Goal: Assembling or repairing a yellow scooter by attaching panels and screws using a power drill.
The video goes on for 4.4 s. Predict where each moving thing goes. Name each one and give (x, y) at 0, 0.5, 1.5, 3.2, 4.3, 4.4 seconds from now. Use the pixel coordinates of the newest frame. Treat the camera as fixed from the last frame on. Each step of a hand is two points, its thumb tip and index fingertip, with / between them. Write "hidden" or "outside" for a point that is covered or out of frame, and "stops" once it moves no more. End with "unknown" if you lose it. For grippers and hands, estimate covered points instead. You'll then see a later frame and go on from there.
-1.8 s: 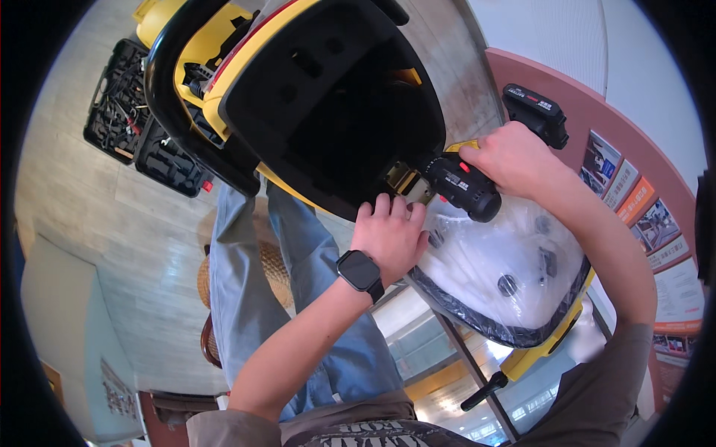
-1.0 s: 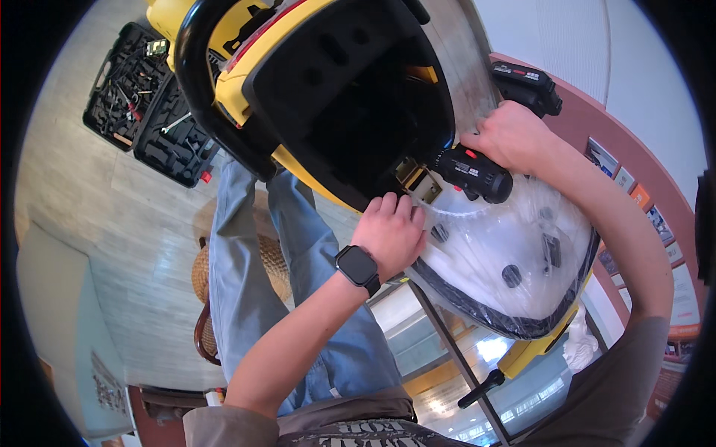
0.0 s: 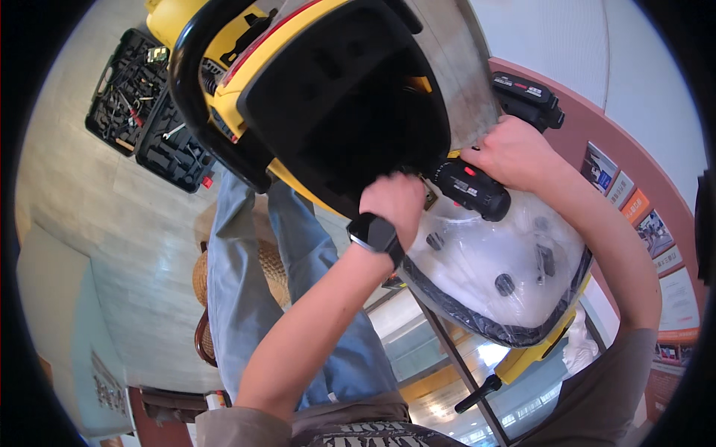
black cordless power drill: (488, 170) (479, 175) (504, 195) (502, 187) (505, 172) (507, 174)
left hand: (403, 197)/(403, 198) (395, 157)/(402, 153) (406, 157)/(405, 148) (417, 163)/(417, 156) (391, 140)/(381, 142) (397, 139)/(384, 156)
right hand: (490, 161)/(483, 157) (480, 166)/(474, 163) (515, 186)/(513, 184) (517, 182)/(512, 173) (524, 177)/(516, 163) (525, 178)/(516, 162)

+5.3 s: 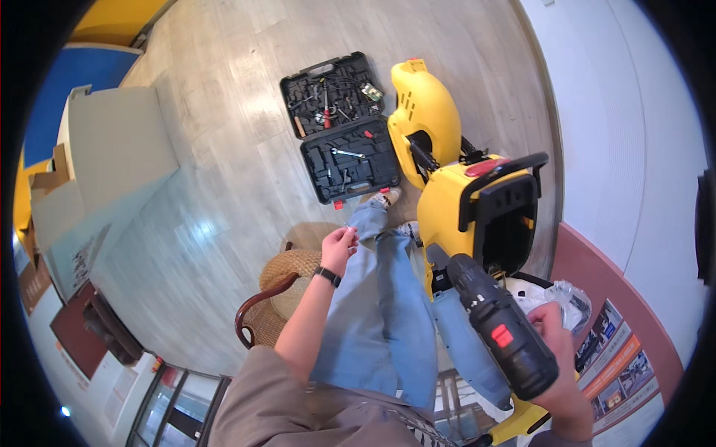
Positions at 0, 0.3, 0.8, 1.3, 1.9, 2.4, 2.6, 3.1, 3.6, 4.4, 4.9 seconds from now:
black cordless power drill: (509, 330) (441, 296) (404, 239) (380, 195) (381, 248) (395, 320) (411, 300) (426, 320) (413, 301) (308, 222) (332, 164)
left hand: (352, 230)/(356, 231) (345, 205)/(345, 207) (342, 192)/(342, 195) (334, 193)/(334, 197) (358, 183)/(357, 184) (329, 180)/(329, 179) (336, 170)/(334, 168) (341, 160)/(342, 160) (348, 198)/(345, 214) (299, 187)/(313, 193) (327, 140)/(332, 145)
right hand: (499, 363)/(532, 322) (421, 305)/(427, 303) (402, 225)/(394, 226) (387, 192)/(367, 187) (381, 232)/(368, 231) (405, 315)/(394, 302) (411, 311)/(406, 293) (423, 327)/(426, 306) (404, 317)/(400, 305) (310, 248)/(304, 239) (365, 257)/(372, 247)

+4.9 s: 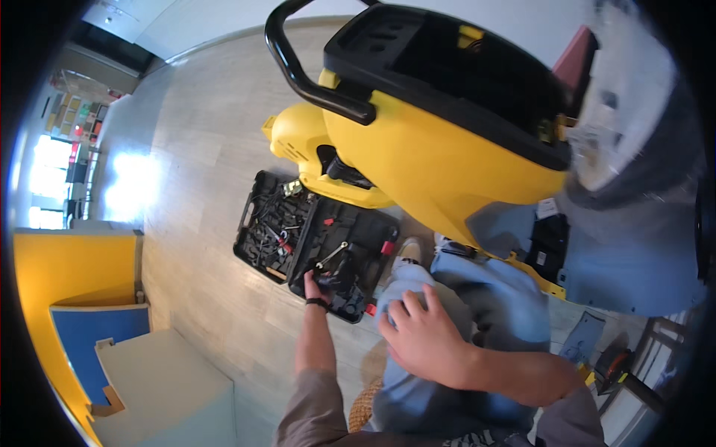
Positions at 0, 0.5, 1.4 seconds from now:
black cordless power drill: (331, 285) (323, 285) (318, 314)
left hand: (309, 270)/(321, 270) (317, 278)/(325, 276) (373, 118)/(315, 120)
right hand: (394, 341)/(391, 320) (381, 349)/(380, 332) (460, 143)/(484, 131)

